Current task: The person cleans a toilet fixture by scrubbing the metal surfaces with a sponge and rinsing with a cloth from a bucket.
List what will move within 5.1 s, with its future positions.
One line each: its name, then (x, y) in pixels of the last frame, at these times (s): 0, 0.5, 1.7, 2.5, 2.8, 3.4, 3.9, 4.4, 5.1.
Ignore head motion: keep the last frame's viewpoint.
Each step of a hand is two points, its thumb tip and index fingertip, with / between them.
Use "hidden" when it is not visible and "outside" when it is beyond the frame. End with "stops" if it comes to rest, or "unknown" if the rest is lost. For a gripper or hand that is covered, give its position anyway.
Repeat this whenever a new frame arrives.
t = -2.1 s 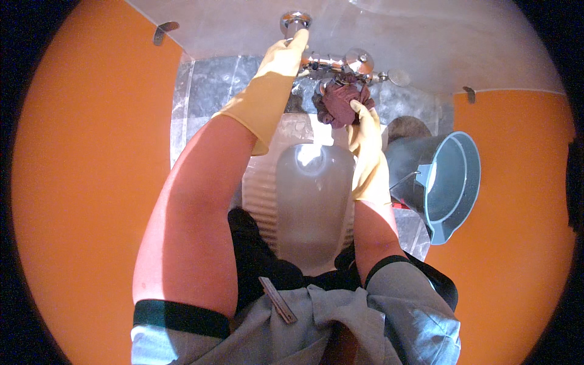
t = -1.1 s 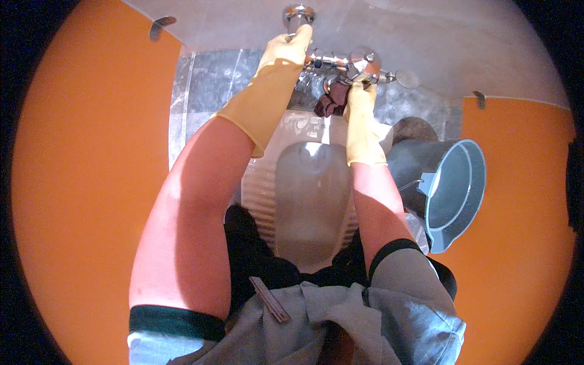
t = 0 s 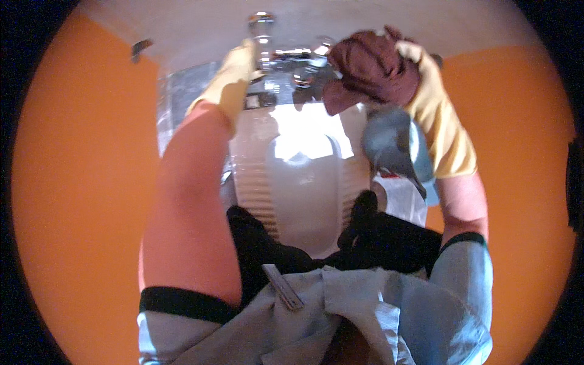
maroon cloth: (370, 69) (398, 80) (467, 139) (402, 138) (406, 124) (409, 134) stops
green scouring pad: hidden hidden hidden hidden hidden hidden hidden (429, 126) (426, 138)
left hand: (250, 45)/(257, 56) (246, 46)/(254, 58) (328, 130)/(323, 131) (310, 135)/(298, 134) (317, 133)/(306, 134) (335, 146)/(321, 143) (388, 116)/(380, 105) (422, 126)/(427, 100) (430, 125)/(424, 104)
right hand: (401, 40)/(375, 37) (412, 54)/(393, 53) (476, 123)/(464, 115) (402, 130)/(408, 125) (411, 120)/(410, 127) (390, 142)/(395, 140) (395, 142)/(396, 141) (434, 127)/(422, 125) (435, 115)/(439, 111)

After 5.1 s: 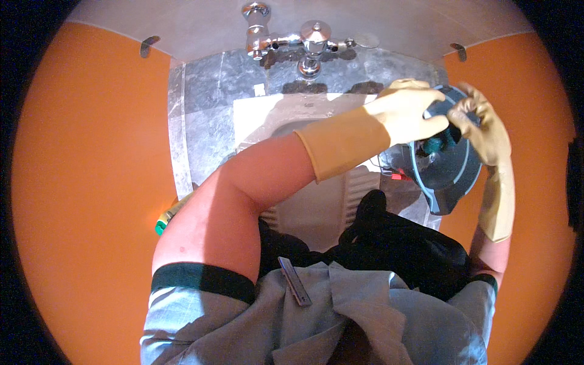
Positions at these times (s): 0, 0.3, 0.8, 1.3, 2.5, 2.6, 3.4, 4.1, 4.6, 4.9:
green scouring pad: (439, 139) (405, 95) (337, 77) (322, 92) (320, 78) (320, 79) (314, 76) (312, 81) stops
left hand: (443, 123)/(439, 98) (379, 70)/(379, 77) (335, 78)/(332, 68) (325, 82)/(324, 80) (257, 29)/(247, 34) (258, 29)/(248, 34) (272, 25)/(255, 35) stops
right hand: (452, 113)/(458, 108) (373, 46)/(374, 52) (349, 50)/(340, 50) (327, 71)/(318, 69) (325, 68)/(329, 69) (323, 68)/(328, 67) (314, 67)/(322, 68) (310, 72)/(319, 73) (321, 76)/(325, 77) (317, 68)/(324, 67)

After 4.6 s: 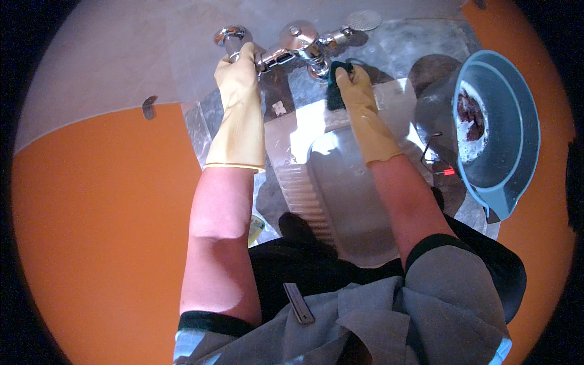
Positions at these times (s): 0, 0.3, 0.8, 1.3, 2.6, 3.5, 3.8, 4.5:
green scouring pad: (336, 84) (333, 83) (336, 72) (316, 116) (354, 97) (344, 84) (342, 84) (335, 93)
left hand: (254, 46)/(246, 57) (253, 46)/(246, 58) (255, 45)/(246, 59) (253, 46)/(251, 55) (256, 41)/(259, 49) stops
right hand: (337, 73)/(343, 72) (330, 65)/(338, 60) (330, 63)/(337, 59) (313, 102)/(322, 99) (349, 72)/(355, 68) (341, 63)/(349, 60) (340, 62)/(351, 62) (333, 75)/(337, 78)

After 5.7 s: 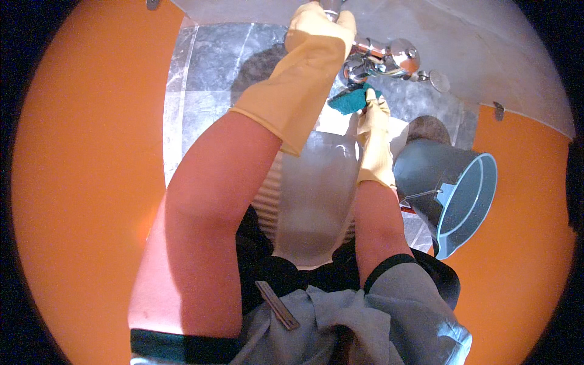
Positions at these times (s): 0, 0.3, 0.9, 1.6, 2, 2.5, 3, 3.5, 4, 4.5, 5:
green scouring pad: (351, 99) (349, 95) (356, 91) (355, 87) (349, 91) (357, 106) (361, 95) (355, 99) (355, 110) (373, 86) (363, 95)
right hand: (371, 89)/(371, 91) (365, 79)/(366, 85) (365, 77)/(363, 82) (367, 75)/(364, 79) (356, 79)/(355, 87) (366, 88)/(370, 84) (365, 77)/(371, 79) (363, 77)/(369, 78) (359, 91)/(359, 93) (367, 63)/(370, 59) (369, 74)/(372, 74)

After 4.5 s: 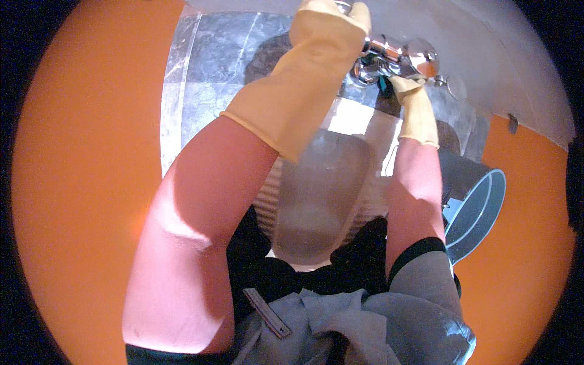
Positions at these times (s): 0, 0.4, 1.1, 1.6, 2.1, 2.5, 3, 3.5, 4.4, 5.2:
maroon cloth: hidden hidden hidden hidden (460, 205) (460, 205) (460, 205) (452, 184) (514, 282) (480, 253)
green scouring pad: (384, 85) (373, 94) (350, 89) (375, 75) (337, 101) (504, 146) (431, 204) hidden hidden hidden
left hand: (356, 4)/(341, 11) (362, 5)/(342, 9) (361, 4)/(340, 7) (357, 1)/(333, 1) (351, 5)/(332, 11) outside outside/(321, 21) (341, 103)/(325, 109) (474, 226)/(490, 184) (479, 208)/(485, 167)
right hand: (380, 60)/(383, 56) (381, 72)/(384, 72) (360, 68)/(380, 67) (402, 79)/(392, 70) (348, 94)/(352, 93) (508, 151)/(503, 116) (444, 189)/(441, 179) (421, 165)/(429, 150) (515, 221)/(509, 208) (458, 206)/(454, 180)

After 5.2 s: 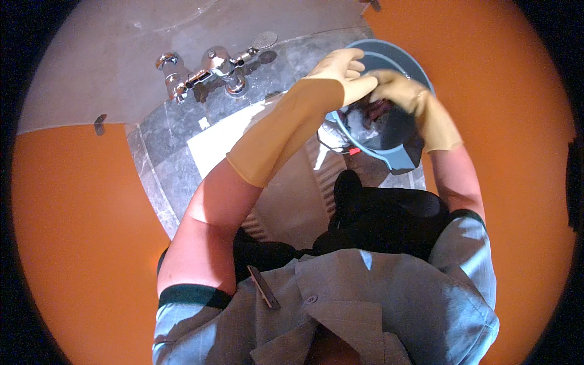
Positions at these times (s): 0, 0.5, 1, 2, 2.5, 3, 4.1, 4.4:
maroon cloth: (377, 109) (443, 70) (393, 60) (446, 85) (402, 88) (411, 90) (413, 86) (439, 87)
left hand: (373, 83)/(356, 53) (390, 108)/(385, 81) (422, 86)/(403, 66) (369, 42)/(411, 69) (395, 102)/(389, 91) (371, 78)/(380, 86) (402, 104)/(384, 90) (397, 78)/(402, 98)
right hand: (375, 104)/(357, 90) (497, 68)/(471, 27) (380, 108)/(379, 86) (455, 64)/(416, 47) (369, 59)/(375, 57) (368, 43)/(355, 38) (367, 55)/(374, 50) (401, 35)/(382, 23)

